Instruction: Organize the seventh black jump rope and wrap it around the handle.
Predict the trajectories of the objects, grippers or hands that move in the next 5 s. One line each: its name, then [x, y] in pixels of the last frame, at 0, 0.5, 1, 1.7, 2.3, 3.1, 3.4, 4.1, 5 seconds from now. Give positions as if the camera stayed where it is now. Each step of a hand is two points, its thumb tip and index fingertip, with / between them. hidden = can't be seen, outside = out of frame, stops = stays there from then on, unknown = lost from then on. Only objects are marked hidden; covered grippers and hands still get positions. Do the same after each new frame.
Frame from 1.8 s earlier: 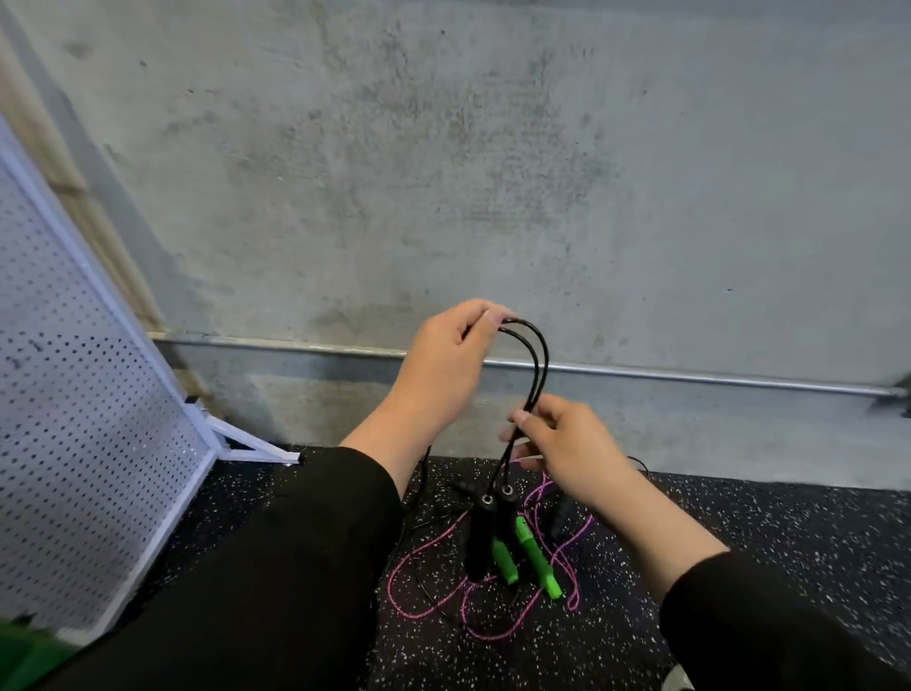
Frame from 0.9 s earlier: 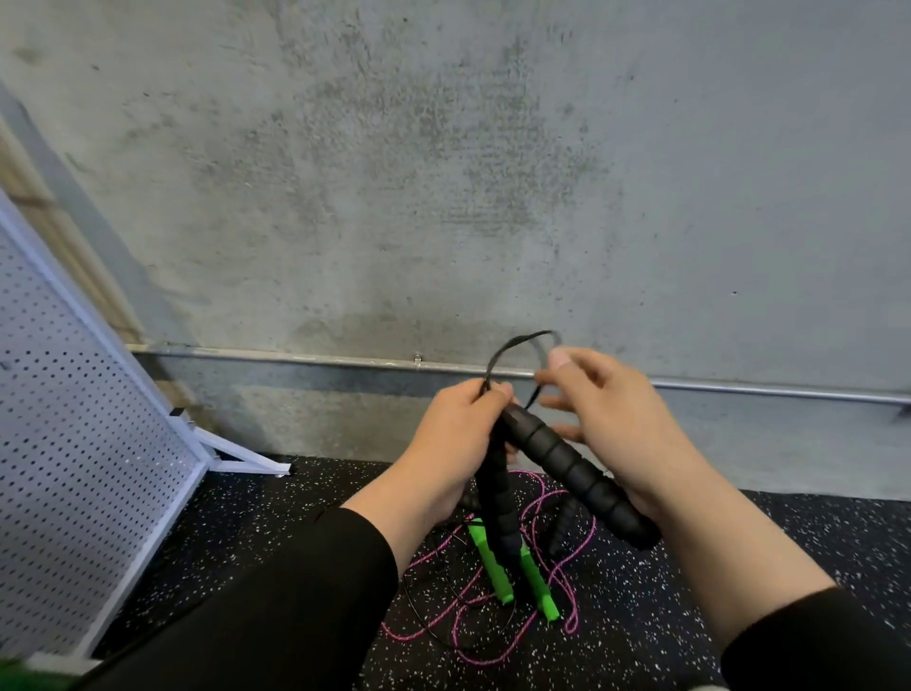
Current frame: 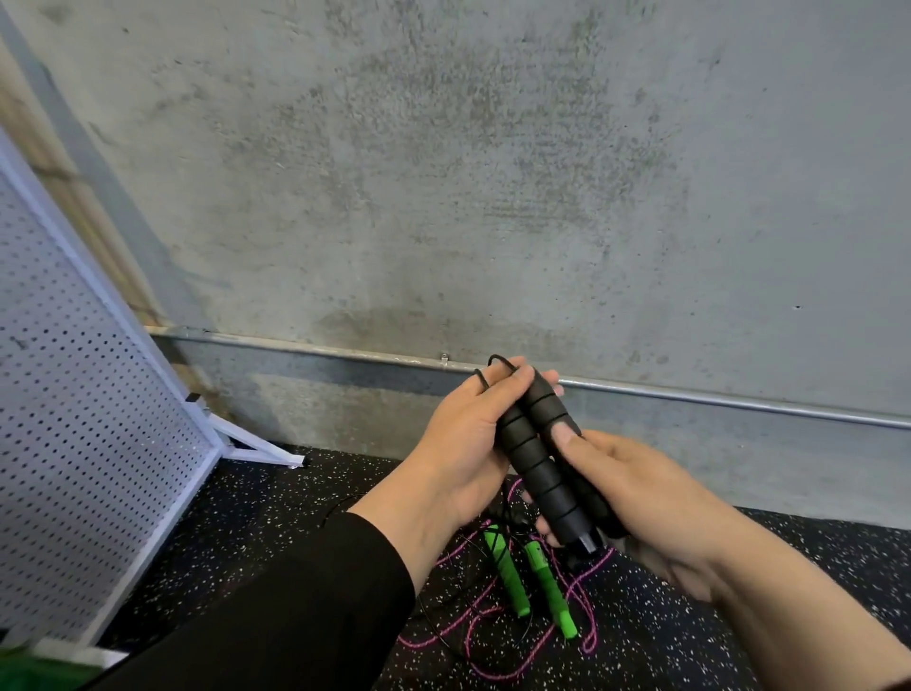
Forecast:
black jump rope with foam handles: [552, 459] [546, 447] [558, 437] [576, 391] [515, 404] [544, 408] [544, 398] [514, 401] [570, 403]
left hand: [533, 375]/[532, 368] [512, 348]/[529, 364] [465, 327]/[507, 353] [523, 413]/[528, 444] [518, 371]/[512, 417] [529, 373]/[522, 422] [505, 351]/[533, 429] [481, 343]/[510, 411] [527, 397]/[529, 432]
right hand: [552, 425]/[523, 470] [559, 405]/[489, 438] [581, 398]/[506, 422] [600, 361]/[557, 399] [505, 439]/[507, 368] [544, 430]/[539, 366] [552, 425]/[542, 355] [532, 436]/[504, 361] [547, 402]/[558, 389]

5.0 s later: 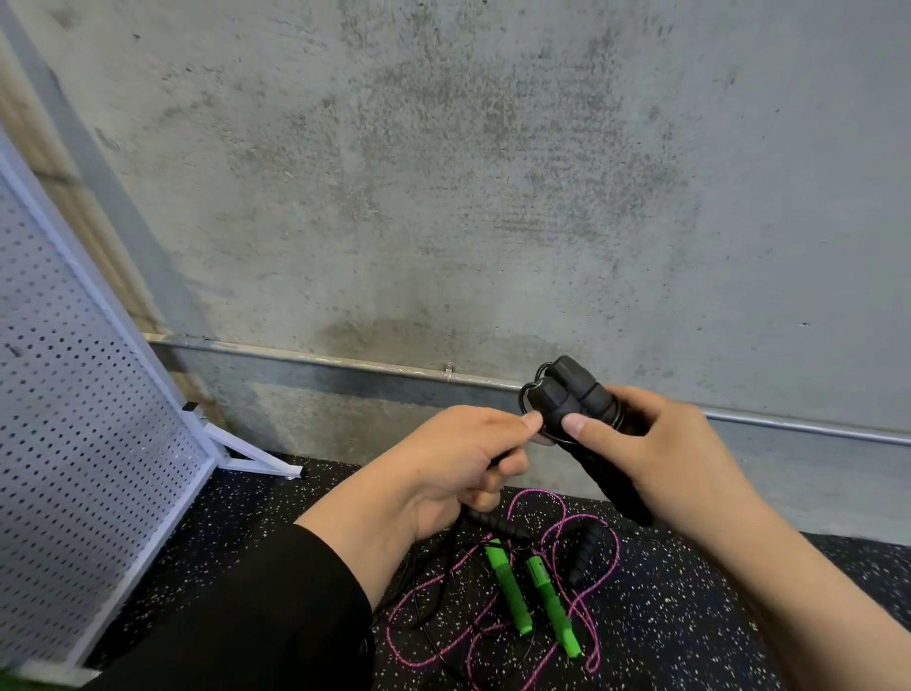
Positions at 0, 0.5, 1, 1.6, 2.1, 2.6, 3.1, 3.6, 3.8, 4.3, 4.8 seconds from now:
black jump rope with foam handles: [587, 422] [587, 415] [556, 417] [518, 433] [544, 445] [562, 407] [544, 405] [542, 406] [522, 414] [555, 419] [583, 384]
left hand: [542, 415]/[546, 452] [551, 418]/[551, 442] [511, 401]/[512, 424] [503, 378]/[497, 431] [512, 373]/[493, 414] [522, 375]/[540, 438] [500, 360]/[503, 422] [501, 354]/[530, 432] [502, 381]/[504, 426] [526, 388]/[508, 420] [513, 401]/[534, 435]
right hand: [563, 420]/[573, 407] [550, 442]/[598, 412] [563, 449]/[553, 381] [536, 469]/[510, 400] [544, 491]/[530, 467] [566, 460]/[566, 381] [573, 406]/[550, 367] [562, 446]/[537, 381] [535, 472]/[505, 400] [581, 402]/[522, 444] [615, 383]/[596, 388]

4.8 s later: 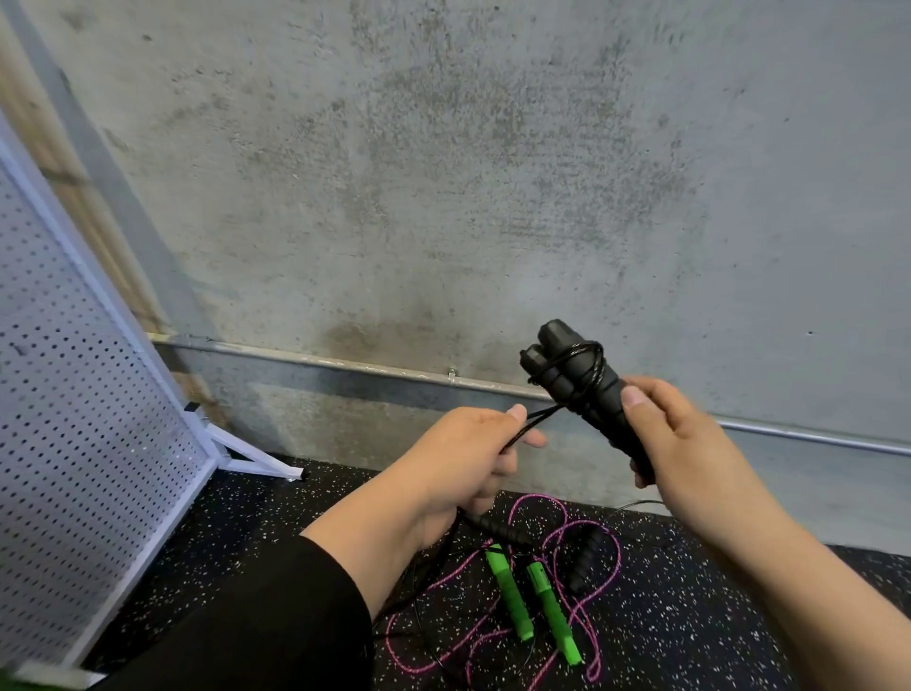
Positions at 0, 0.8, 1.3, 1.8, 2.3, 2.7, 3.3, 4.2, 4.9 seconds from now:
black jump rope with foam handles: [591, 392] [541, 416] [568, 384] [564, 405] [544, 401] [569, 406] [586, 390] [576, 417] [538, 417]
left hand: [520, 408]/[541, 442] [518, 387]/[488, 415] [524, 376]/[538, 420] [536, 373]/[554, 437] [535, 390]/[511, 421] [549, 395]/[523, 446] [503, 351]/[541, 435] [530, 377]/[509, 421] [516, 382]/[503, 434]
right hand: [623, 391]/[604, 396] [564, 411]/[560, 408] [610, 389]/[566, 402] [563, 441]/[584, 384] [578, 410]/[581, 385] [606, 396]/[540, 428] [595, 409]/[609, 363] [613, 416]/[550, 438] [537, 473]/[543, 421]

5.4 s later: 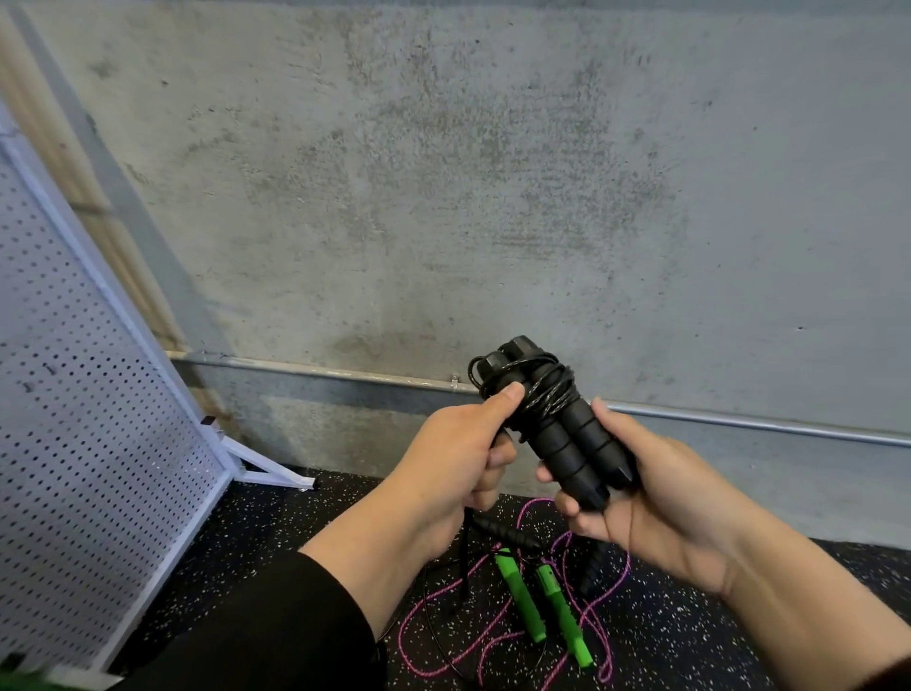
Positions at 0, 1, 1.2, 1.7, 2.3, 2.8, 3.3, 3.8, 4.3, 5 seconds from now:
black jump rope with foam handles: [555, 420] [539, 412] [541, 408] [537, 391] [516, 411] [544, 413] [560, 400] [511, 416] [540, 411] [549, 425]
left hand: [520, 387]/[513, 419] [506, 366]/[502, 430] [503, 357]/[509, 415] [495, 362]/[537, 439] [497, 382]/[516, 424] [521, 394]/[524, 428] [476, 354]/[512, 437] [497, 366]/[499, 428] [518, 373]/[515, 424] [527, 383]/[523, 430]
right hand: [585, 405]/[531, 440] [594, 387]/[528, 415] [587, 394]/[524, 409] [556, 417]/[546, 372] [532, 437]/[520, 395] [581, 400]/[527, 431] [600, 403]/[572, 407] [519, 450]/[518, 378] [543, 437]/[562, 421] [574, 392]/[542, 407]

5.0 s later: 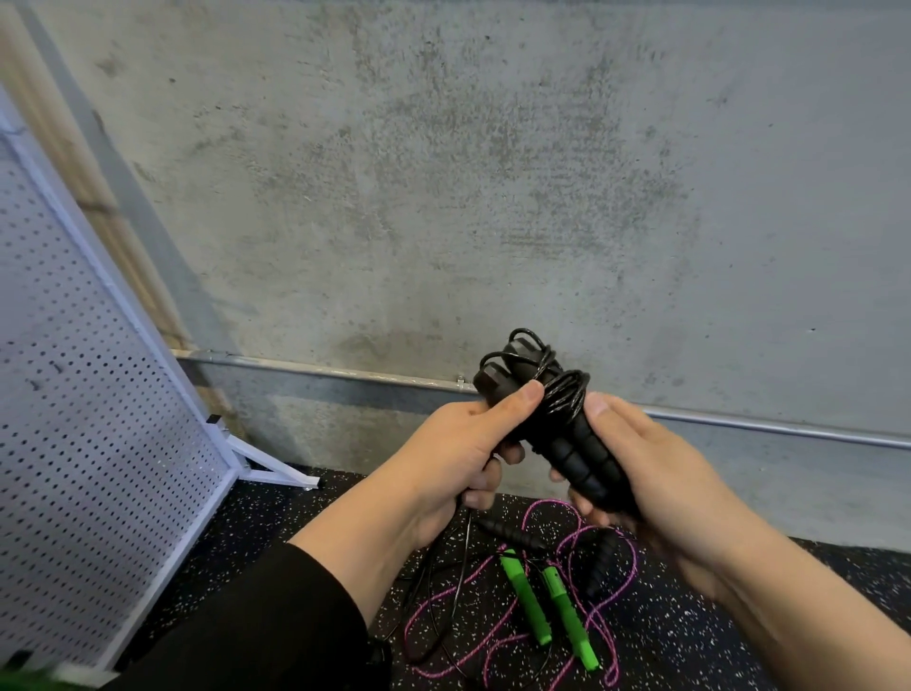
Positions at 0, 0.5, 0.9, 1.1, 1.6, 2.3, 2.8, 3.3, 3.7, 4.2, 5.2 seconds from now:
black jump rope with foam handles: [561, 427] [526, 426] [546, 457] [559, 460] [578, 418] [592, 447] [658, 538] [699, 507] [697, 502] [674, 522] [685, 530]
left hand: [539, 385]/[533, 433] [523, 372]/[527, 426] [555, 405]/[535, 439] [566, 410]/[550, 442] [536, 421]/[546, 455] [515, 389]/[542, 390] [620, 438]/[647, 410] [630, 398]/[628, 376] [627, 415]/[628, 388] [609, 425]/[622, 395] [606, 439]/[631, 416]
right hand: [587, 394]/[553, 409] [517, 463]/[528, 384] [555, 452]/[536, 442] [552, 481]/[532, 437] [556, 447]/[590, 371] [561, 469]/[606, 400] [616, 495]/[637, 439] [677, 447]/[675, 425] [683, 437]/[684, 417] [652, 440]/[625, 426] [648, 449]/[636, 429]

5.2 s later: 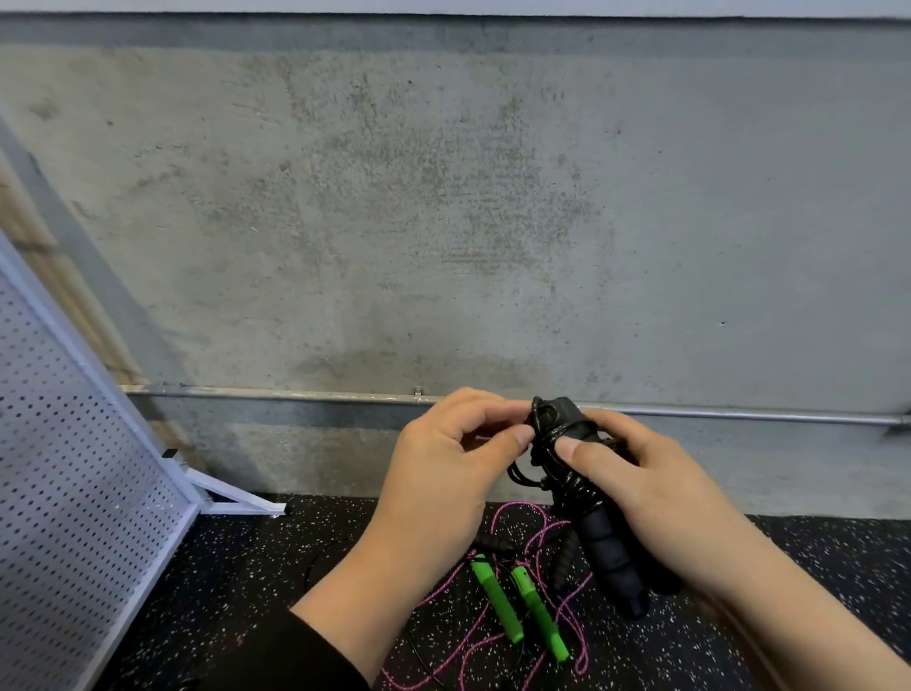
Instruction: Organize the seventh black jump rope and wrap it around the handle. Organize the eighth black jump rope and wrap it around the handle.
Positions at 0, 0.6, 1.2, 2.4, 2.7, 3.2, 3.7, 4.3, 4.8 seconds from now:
black jump rope with foam handles: [591, 502] [601, 532] [558, 480] [421, 479] [380, 494] [332, 513] [278, 527] [387, 690] outside
left hand: [526, 431]/[542, 409] [525, 461]/[533, 461] [459, 397]/[471, 378] [403, 432]/[418, 441] [356, 433]/[378, 442] [302, 455]/[319, 479] [270, 480]/[278, 499] [360, 649]/[365, 657] outside
right hand: [559, 436]/[549, 420] [546, 483]/[553, 455] [513, 468]/[539, 416] [399, 515]/[424, 415] [385, 497]/[403, 467] [337, 510]/[339, 502] [278, 539]/[275, 530] outside/[406, 687] outside

